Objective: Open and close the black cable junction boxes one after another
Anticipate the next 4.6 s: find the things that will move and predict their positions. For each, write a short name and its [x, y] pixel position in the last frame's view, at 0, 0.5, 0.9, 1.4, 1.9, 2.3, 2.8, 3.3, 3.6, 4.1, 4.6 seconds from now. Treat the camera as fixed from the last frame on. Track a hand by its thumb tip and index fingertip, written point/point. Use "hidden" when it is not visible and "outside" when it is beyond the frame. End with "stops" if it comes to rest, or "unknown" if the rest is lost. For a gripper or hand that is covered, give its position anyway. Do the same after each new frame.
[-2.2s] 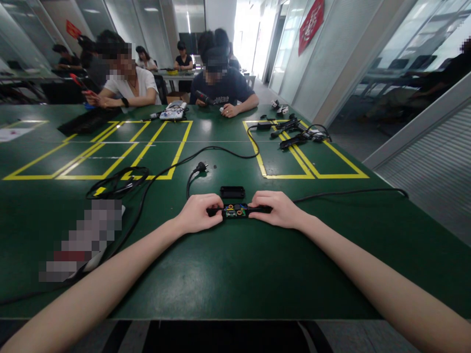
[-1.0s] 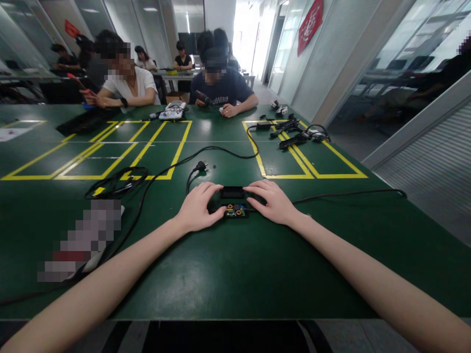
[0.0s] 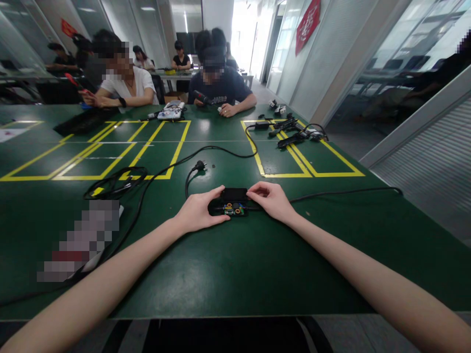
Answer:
black junction box lid: [234, 195] [234, 195] [234, 195] [234, 197] [234, 198] [234, 199] [234, 202] [235, 206] stops
left hand: [227, 218]/[227, 187] [227, 218]/[225, 185] [227, 218]/[226, 188] [227, 219]/[224, 193] [228, 220]/[224, 196] [228, 217]/[223, 198] [229, 213]/[220, 203] [230, 216]/[224, 210] [230, 216]/[226, 212] [229, 218]/[233, 211] [231, 217]/[236, 204]
right hand: [245, 193]/[247, 196] [244, 193]/[246, 195] [245, 194]/[246, 196] [246, 195]/[246, 195] [245, 195]/[243, 196] [245, 198]/[243, 198] [244, 204]/[244, 202] [246, 213]/[247, 210] [247, 217]/[243, 211] [245, 220]/[243, 212] [237, 216]/[233, 208]

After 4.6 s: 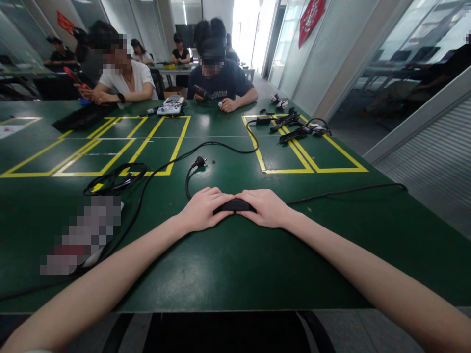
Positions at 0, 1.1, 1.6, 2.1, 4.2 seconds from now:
black junction box with circuit board and power cable: [235, 207] [235, 204] [237, 206] [234, 205] [327, 163]
black junction box lid: [235, 204] [233, 200] [237, 202] [234, 201] [327, 160]
left hand: [231, 213]/[236, 200] [233, 208]/[233, 196] [233, 212]/[237, 193] [235, 212]/[231, 199] [226, 204]/[230, 196]
right hand: [238, 212]/[233, 204] [241, 208]/[230, 197] [241, 210]/[236, 198] [241, 210]/[234, 199] [323, 163]/[328, 158]

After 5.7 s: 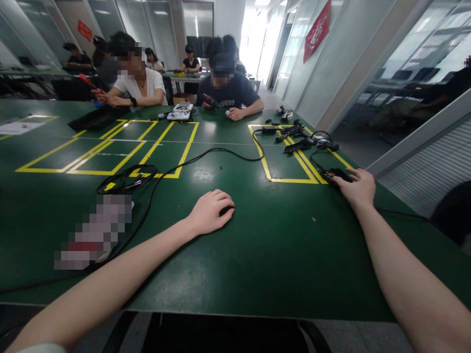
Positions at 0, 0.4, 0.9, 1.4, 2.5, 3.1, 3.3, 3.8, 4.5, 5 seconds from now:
black junction box with circuit board and power cable: [336, 176] [336, 177] [336, 176] [335, 177] [241, 213] [242, 212] [243, 211] [239, 211] stops
left hand: [233, 210]/[234, 210] [233, 210]/[233, 211] [233, 210]/[233, 211] [233, 210]/[234, 212] [241, 223]/[242, 205] [236, 212]/[238, 201] [234, 210]/[237, 202] [234, 211]/[237, 202] [231, 206]/[234, 208] [230, 203]/[232, 205]
right hand: [332, 176]/[342, 170] [330, 178]/[334, 174] [327, 177]/[334, 173] [325, 178]/[330, 175] [241, 218]/[236, 206] [245, 218]/[246, 207] [247, 215]/[255, 214] [244, 210]/[250, 213] [240, 216]/[238, 203] [241, 212]/[241, 200]

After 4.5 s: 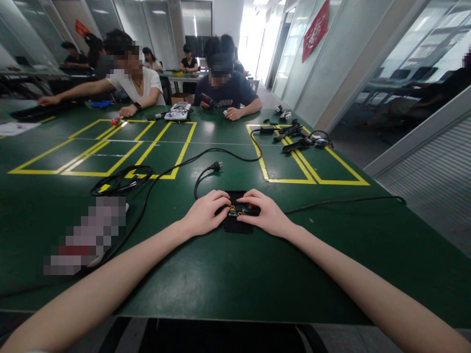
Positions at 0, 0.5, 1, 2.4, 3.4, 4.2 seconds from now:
left hand: [228, 208]/[231, 209] [227, 205]/[229, 206] [227, 201]/[227, 206] [233, 225]/[233, 215] [222, 212]/[225, 215] [224, 221]/[225, 216]
right hand: [237, 218]/[235, 204] [237, 213]/[238, 202] [253, 207]/[253, 208] [252, 219]/[254, 221] [248, 222]/[248, 217] [249, 220]/[252, 221]

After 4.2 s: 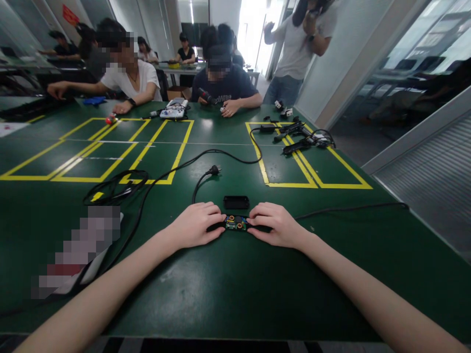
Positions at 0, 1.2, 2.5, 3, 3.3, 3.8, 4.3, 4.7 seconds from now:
black junction box lid: [236, 202] [236, 211] [237, 209] [238, 211] [236, 217] stops
left hand: [223, 229]/[224, 224] [227, 231]/[229, 215] [226, 229]/[229, 214] [226, 230]/[224, 220] [226, 230]/[218, 221] [228, 230]/[231, 219] [228, 229]/[228, 218] [232, 229]/[226, 223]
right hand: [248, 229]/[251, 229] [248, 213]/[240, 206] [249, 215]/[243, 207] [250, 216]/[244, 211] [252, 217]/[246, 216] [247, 229]/[241, 221] [241, 229]/[234, 216] [241, 230]/[234, 218]

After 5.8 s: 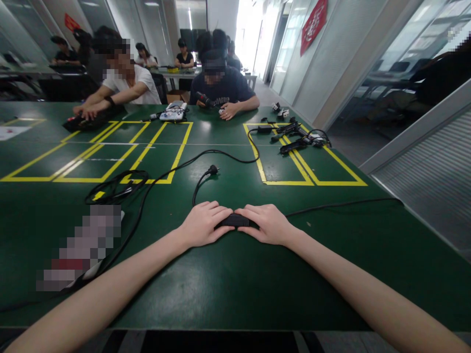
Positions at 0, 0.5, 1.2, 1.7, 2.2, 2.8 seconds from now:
black junction box with circuit board and power cable: [235, 222] [236, 221] [239, 223] [250, 200] [351, 155] [325, 178]
black junction box lid: [235, 219] [236, 218] [239, 219] [250, 196] [353, 152] [325, 175]
left hand: [234, 228]/[233, 214] [233, 227]/[235, 213] [227, 223]/[235, 209] [221, 209]/[231, 191] [223, 215]/[224, 215] [223, 215]/[223, 217]
right hand: [237, 229]/[233, 214] [241, 227]/[236, 216] [241, 232]/[241, 220] [253, 208]/[255, 199] [347, 154]/[354, 163] [319, 184]/[329, 180]

